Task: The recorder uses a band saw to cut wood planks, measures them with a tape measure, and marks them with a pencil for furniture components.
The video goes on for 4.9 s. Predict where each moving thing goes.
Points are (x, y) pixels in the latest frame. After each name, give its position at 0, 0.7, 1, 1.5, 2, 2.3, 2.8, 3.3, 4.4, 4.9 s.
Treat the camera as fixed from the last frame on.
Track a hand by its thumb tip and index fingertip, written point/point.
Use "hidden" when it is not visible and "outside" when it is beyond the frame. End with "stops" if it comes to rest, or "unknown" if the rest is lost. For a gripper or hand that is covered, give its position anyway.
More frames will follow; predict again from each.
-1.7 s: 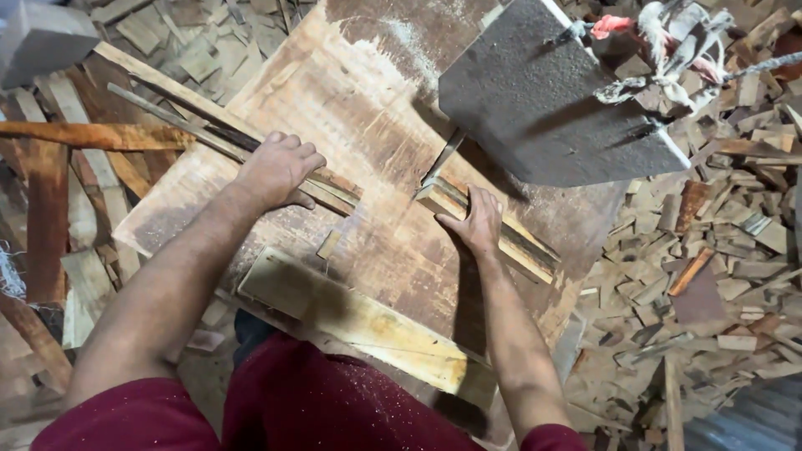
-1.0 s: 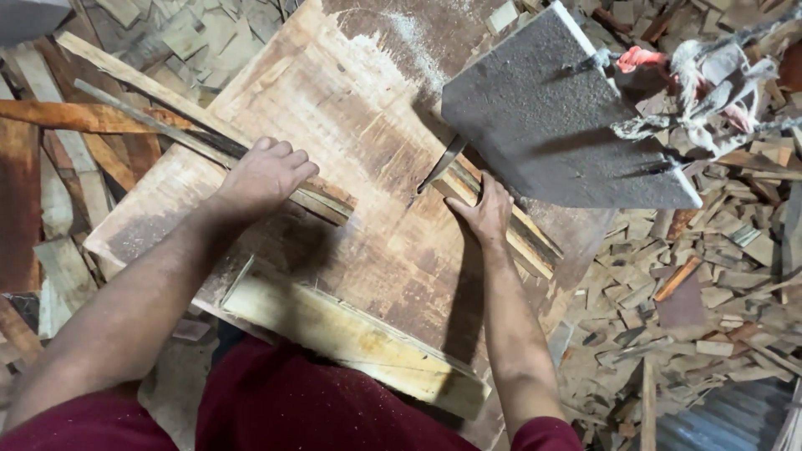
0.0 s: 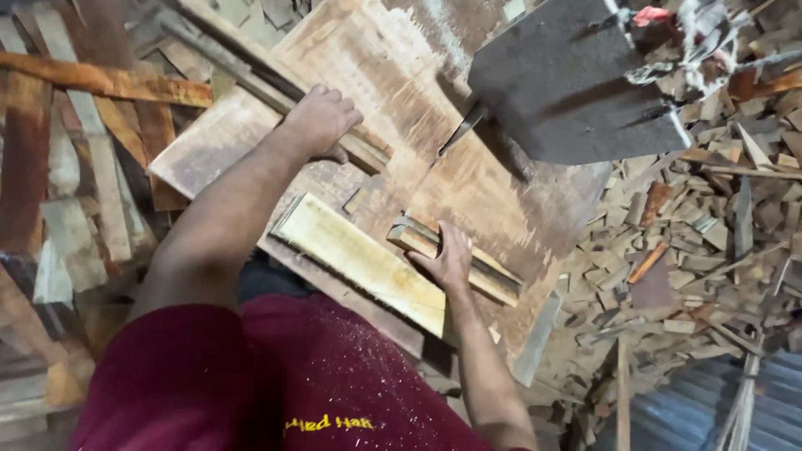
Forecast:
long bundle of rough wood strips: (273, 90) (170, 103) (106, 312) (52, 160) (152, 180) (173, 165) (154, 158) outside (418, 169) (445, 133)
short bundle of cut wood slats: (456, 258) (460, 258) (461, 260) (465, 260) (467, 264) (466, 269) (468, 268) (469, 266) (441, 264) (441, 264)
left hand: (343, 164)/(354, 123) (204, 121)/(170, 83) (87, 255)/(71, 262) outside/(43, 94) (43, 85)/(126, 88) (87, 90)/(167, 87) (113, 96)/(126, 88) outside (404, 172)/(415, 144) (427, 131)/(433, 107)
right hand: (412, 252)/(443, 221) (414, 255)/(443, 224) (415, 255)/(444, 224) (420, 255)/(450, 222) (418, 256)/(451, 223) (418, 253)/(452, 224) (419, 255)/(452, 227) (420, 250)/(452, 222) (452, 213)/(466, 196) (478, 177)/(494, 163)

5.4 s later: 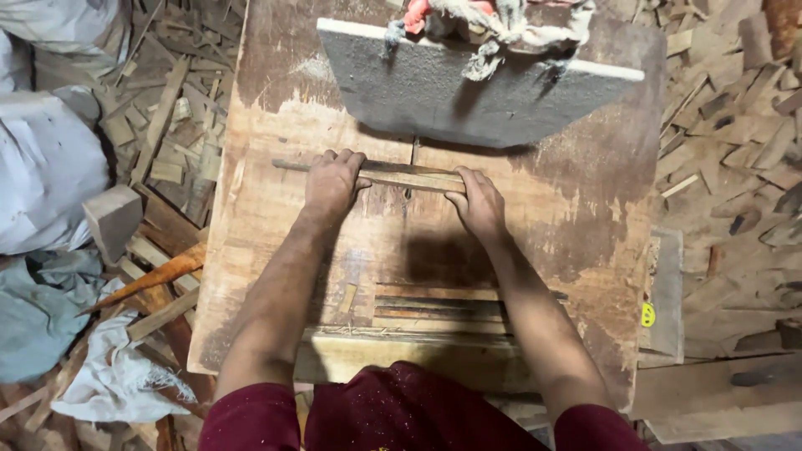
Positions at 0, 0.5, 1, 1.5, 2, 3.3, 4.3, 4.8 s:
long bundle of rough wood strips: (386, 174) (380, 147) (334, 258) (337, 268) (393, 228) (342, 192) hidden hidden
left hand: (371, 184)/(360, 160) (367, 158)/(352, 136) (345, 271)/(343, 244) (334, 278)/(331, 256) (383, 233)/(377, 223) (336, 191)/(336, 185) (386, 324)/(374, 281) (376, 326)/(373, 289)
right hand: (447, 192)/(457, 168) (455, 154)/(472, 146) (573, 224)/(566, 209) (442, 280)/(446, 235) (432, 244)/(440, 215) (470, 211)/(467, 191) (541, 329)/(563, 290) (503, 348)/(498, 291)

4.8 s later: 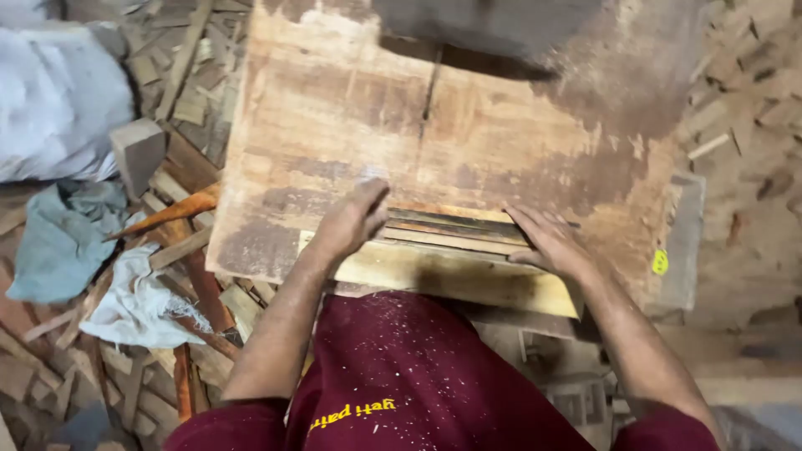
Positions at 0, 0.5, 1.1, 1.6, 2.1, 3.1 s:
short bundle of cut wood slats: (466, 233) (473, 221) (475, 214) (426, 270) (430, 272) (438, 280)
left hand: (386, 220)/(386, 186) (358, 209)/(355, 196) (278, 200)/(275, 184) (302, 240)/(303, 225) (299, 239)/(307, 238) (301, 240)/(298, 233)
right hand: (510, 258)/(510, 202) (505, 255)/(498, 203) (509, 246)/(514, 193) (469, 291)/(457, 254) (510, 267)/(509, 238) (587, 274)/(588, 263)

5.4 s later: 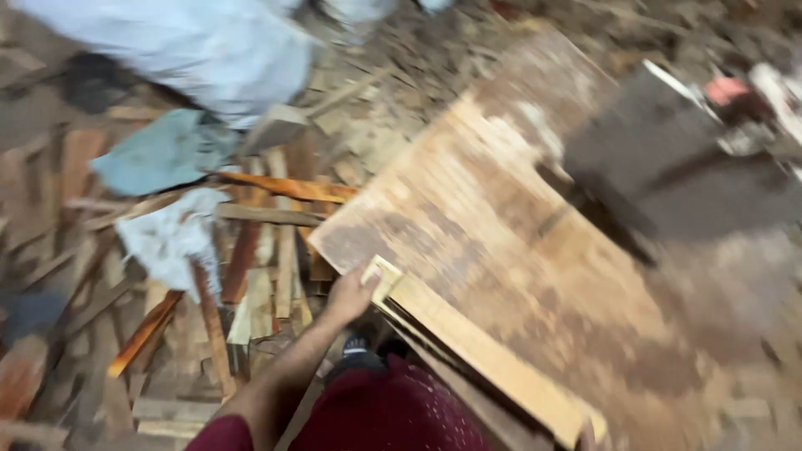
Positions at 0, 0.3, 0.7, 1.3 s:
short bundle of cut wood slats: (482, 355) (483, 346) (467, 330) (437, 325)
stack of wide pale yellow planks: (479, 361) (474, 349) (462, 340) (439, 338)
left hand: (381, 276)/(375, 259) (385, 273)/(381, 263) (378, 269)/(374, 263) (346, 282)/(346, 278)
right hand: (591, 424)/(597, 418) (591, 426)/(588, 418) (582, 428)/(584, 420) outside

